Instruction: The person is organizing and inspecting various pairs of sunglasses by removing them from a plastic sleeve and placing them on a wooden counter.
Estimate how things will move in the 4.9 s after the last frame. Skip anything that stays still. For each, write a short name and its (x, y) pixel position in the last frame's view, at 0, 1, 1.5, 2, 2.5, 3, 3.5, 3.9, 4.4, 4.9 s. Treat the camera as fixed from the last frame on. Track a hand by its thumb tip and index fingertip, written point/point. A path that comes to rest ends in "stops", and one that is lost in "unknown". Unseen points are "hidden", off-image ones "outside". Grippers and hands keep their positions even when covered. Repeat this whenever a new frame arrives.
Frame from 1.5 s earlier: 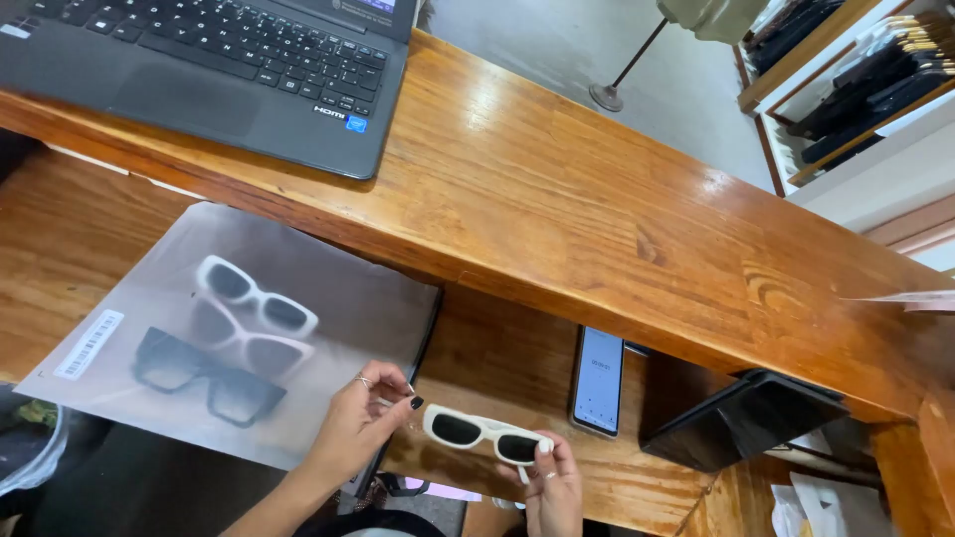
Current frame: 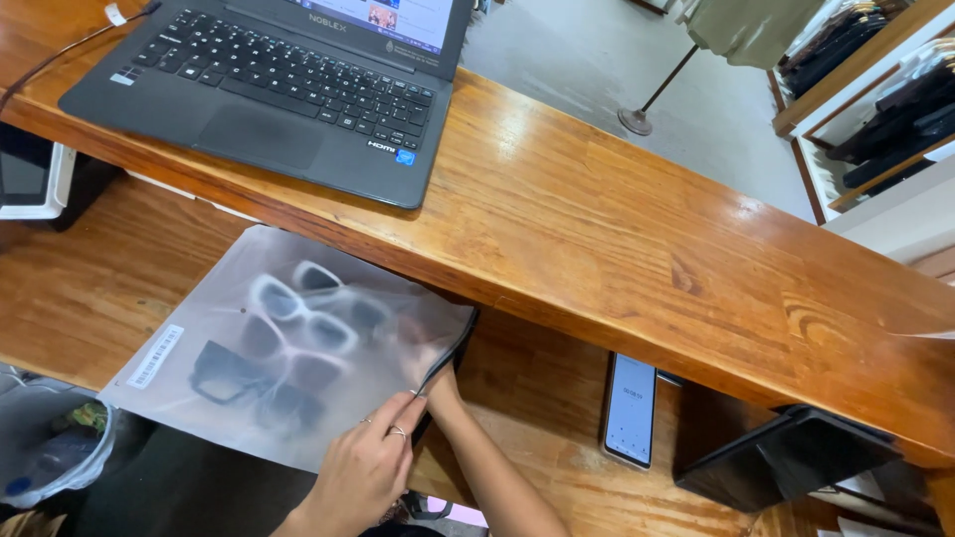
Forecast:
left hand: (402, 440)/(420, 400) (468, 301)/(463, 300) (461, 286)/(460, 289) (474, 458)/(442, 424) (380, 483)/(377, 495) (389, 503)/(378, 505) (380, 496)/(362, 502) (391, 492)/(378, 486) (410, 440)/(406, 424) (415, 429)/(420, 411)
right hand: (396, 342)/(402, 328) (467, 315)/(468, 313) (414, 466)/(421, 470) (414, 485)/(415, 466) (418, 487)/(405, 474) (460, 399)/(445, 386) (491, 328)/(480, 312) (446, 387)/(467, 362) (435, 390)/(454, 372) (410, 419)/(417, 428)

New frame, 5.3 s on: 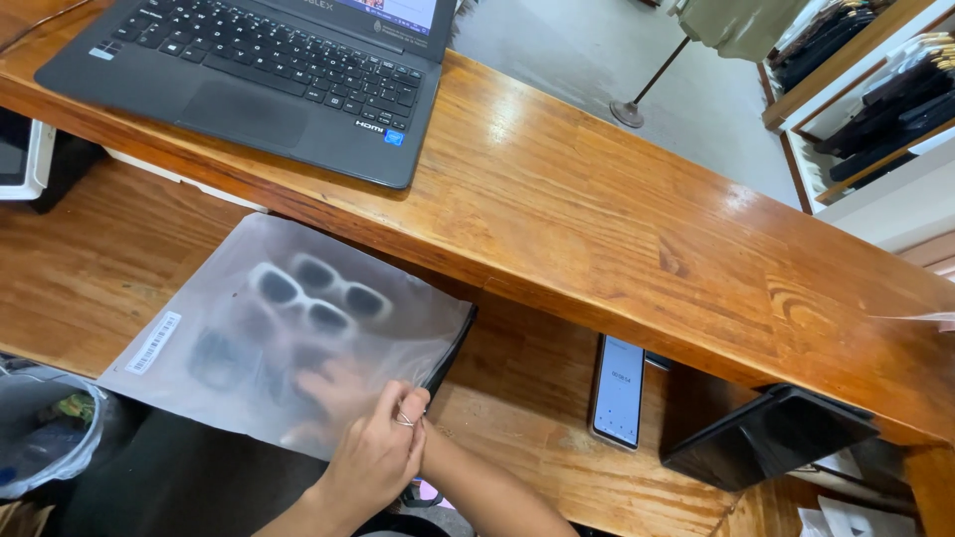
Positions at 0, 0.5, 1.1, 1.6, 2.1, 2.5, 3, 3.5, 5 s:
pink cat-eye sunglasses: (286, 343) (286, 343) (286, 343) (286, 343) (286, 343) (286, 343) (286, 343) (286, 343) (341, 378)
black square sunglasses: (254, 377) (281, 386) (467, 407) (503, 418) (500, 441) (522, 403) (533, 329) stops
left hand: (417, 422)/(421, 399) (390, 417)/(412, 400) (395, 410)/(393, 387) (418, 404)/(437, 385) (433, 419)/(445, 392) (456, 403)/(452, 361) (421, 438)/(419, 398) (388, 447)/(413, 420) (394, 424)/(408, 384)
right hand: (355, 390)/(327, 371) (374, 405)/(355, 384) (522, 423)/(518, 396) (548, 460)/(559, 424) (551, 479)/(550, 462) (572, 410)/(579, 393) (577, 344)/(583, 331) (562, 338)/(588, 327) (390, 384)/(390, 362)

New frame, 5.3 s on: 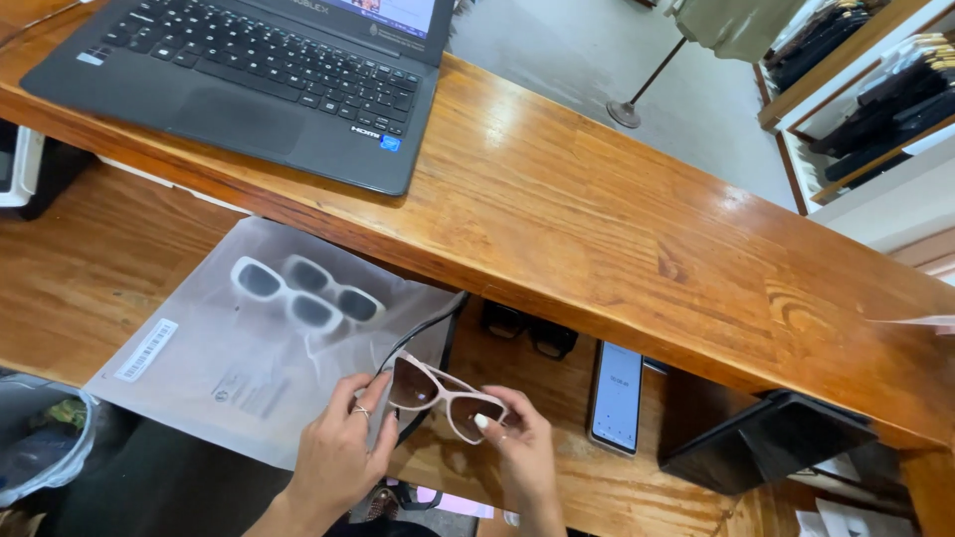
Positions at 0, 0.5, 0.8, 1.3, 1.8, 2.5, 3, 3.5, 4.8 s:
white rounded sunglasses: (286, 295) (286, 295) (286, 295) (286, 295) (286, 295) (286, 295) (286, 295) (279, 294) (481, 431)
pink cat-eye sunglasses: (446, 400) (493, 453) (500, 453) (525, 396) (515, 368) stops
left hand: (390, 416)/(387, 377) (437, 471)/(444, 398) (446, 475)/(453, 407) (450, 422)/(443, 394) (398, 431)/(408, 412) (393, 427)/(419, 396) (411, 433)/(430, 400) (402, 430)/(425, 406) (436, 405)/(452, 397)
right hand: (478, 424)/(483, 394) (531, 489)/(534, 490) (549, 499)/(541, 495) (563, 412)/(574, 399) (552, 374)/(569, 365) (400, 382)/(373, 361) (423, 406)/(423, 414) (337, 336)/(320, 297) (506, 496)/(506, 469)

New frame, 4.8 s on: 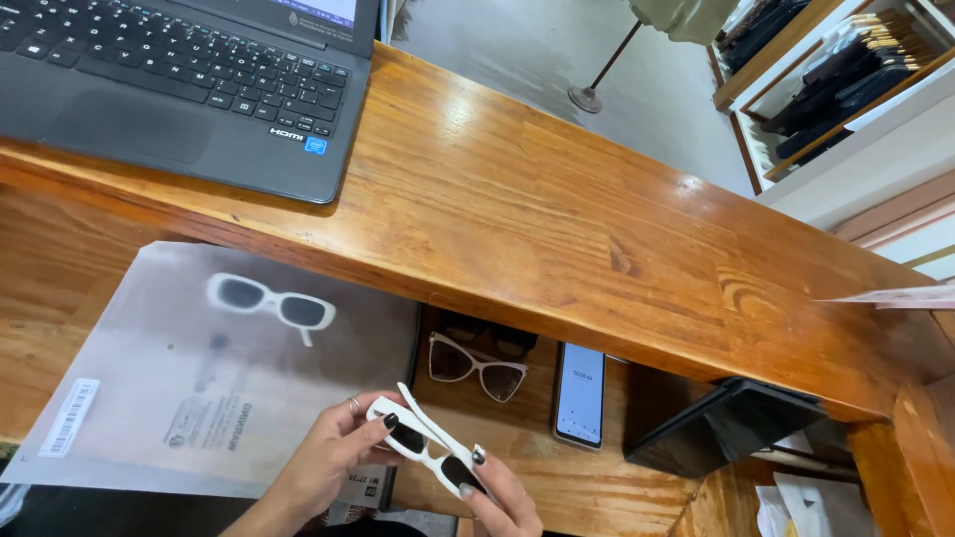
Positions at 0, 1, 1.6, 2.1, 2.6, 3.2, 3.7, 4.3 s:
cream rectangular sunglasses: (270, 301) (270, 301) (270, 301) (271, 302) (295, 352) (462, 422) (449, 457) (463, 475)
white rounded sunglasses: (430, 449) (475, 423) stops
frosted plastic zip sleeve: (224, 380) (219, 380) (223, 374) (220, 380) (216, 368) stops
left hand: (388, 420)/(407, 408) (384, 454)/(385, 437) (351, 440)/(362, 399) (364, 455)/(387, 423) (334, 441)/(365, 409) (371, 438)/(375, 392) (392, 442)/(401, 399) (417, 446)/(389, 477)
right hand: (462, 512)/(462, 484) (507, 439)/(509, 412) (486, 423)/(483, 400) (288, 302)/(302, 291) (331, 365)/(337, 366) (506, 446)/(515, 418) (503, 501)/(494, 491) (506, 486)/(508, 455)

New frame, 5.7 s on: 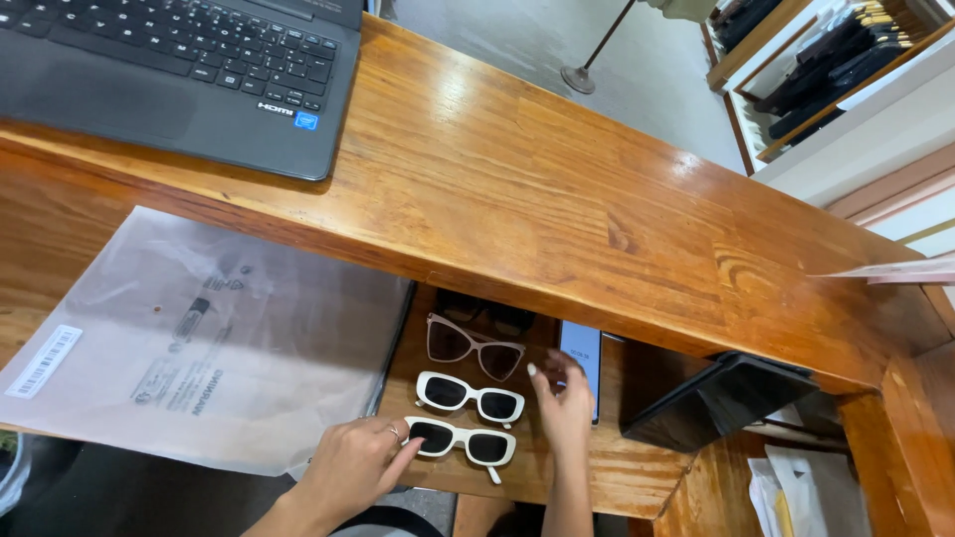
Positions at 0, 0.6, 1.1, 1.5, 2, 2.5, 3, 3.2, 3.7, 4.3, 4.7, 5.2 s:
black square sunglasses: (485, 313) (483, 317) (469, 351) (440, 427) (440, 434) (437, 442) (452, 445) (448, 447) (462, 465) (505, 464) (480, 453) (354, 345)
frosted plastic zip sleeve: (201, 346) (201, 346) (201, 346) (201, 346) (201, 346) (201, 346) (201, 346) (201, 346) (201, 346) (212, 348) (217, 348) (223, 362)
left hand: (417, 442)/(392, 451) (401, 432)/(393, 439) (377, 403)/(380, 361) (390, 431)/(402, 391) (387, 435)/(392, 406) (372, 439)/(371, 400) (406, 458)/(414, 423) (409, 460)/(412, 431) (403, 445)/(398, 391) (351, 441)/(357, 410) (344, 440)/(346, 429) (368, 465)/(368, 417)
right hand: (535, 370)/(549, 356) (518, 314)/(531, 299) (508, 370)/(518, 363) (489, 458)/(496, 457) (481, 449)/(527, 415) (496, 446)/(513, 422) (519, 444)/(534, 414) (502, 456)/(509, 417) (498, 482)/(504, 449) (572, 457)/(544, 445) (541, 451)/(534, 428) (386, 361)/(382, 341)

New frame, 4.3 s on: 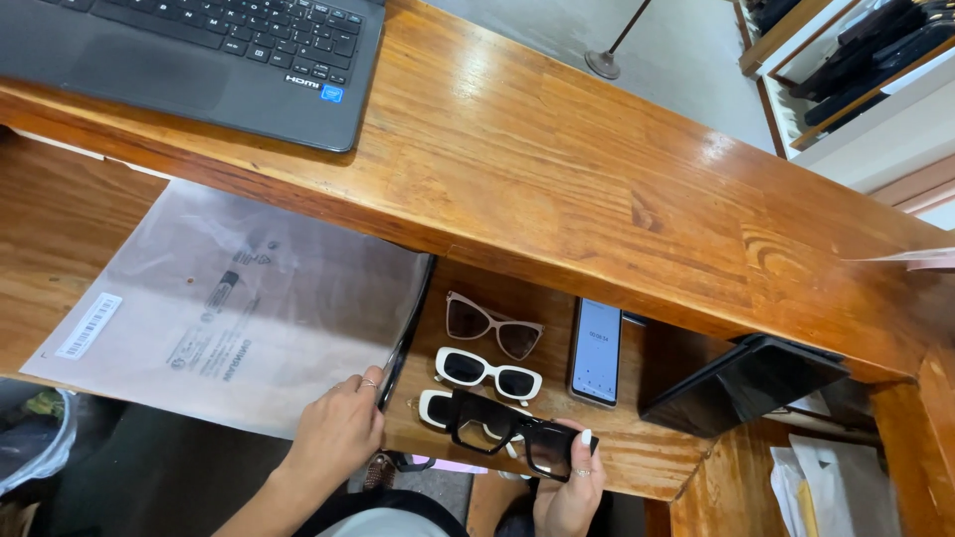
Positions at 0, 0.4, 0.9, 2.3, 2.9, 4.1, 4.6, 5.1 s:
pink cat-eye sunglasses: (494, 327) (494, 327) (494, 327) (494, 327) (494, 316) (466, 413) (469, 410) (467, 419)
black square sunglasses: (519, 434) (495, 422) (372, 317) (265, 257) stops
left hand: (369, 411)/(376, 383) (363, 410)/(365, 399) (385, 433)/(386, 387) (439, 353)/(437, 329) (454, 308)/(444, 281) (396, 423)/(398, 407) (406, 418)/(429, 403) (405, 435)/(427, 420)
right hand: (586, 434)/(559, 421) (556, 425)/(549, 404) (403, 334)/(400, 315) (560, 339)/(559, 333) (541, 317)/(542, 316) (519, 427)/(521, 422) (517, 419)/(516, 427) (525, 428)/(521, 411)

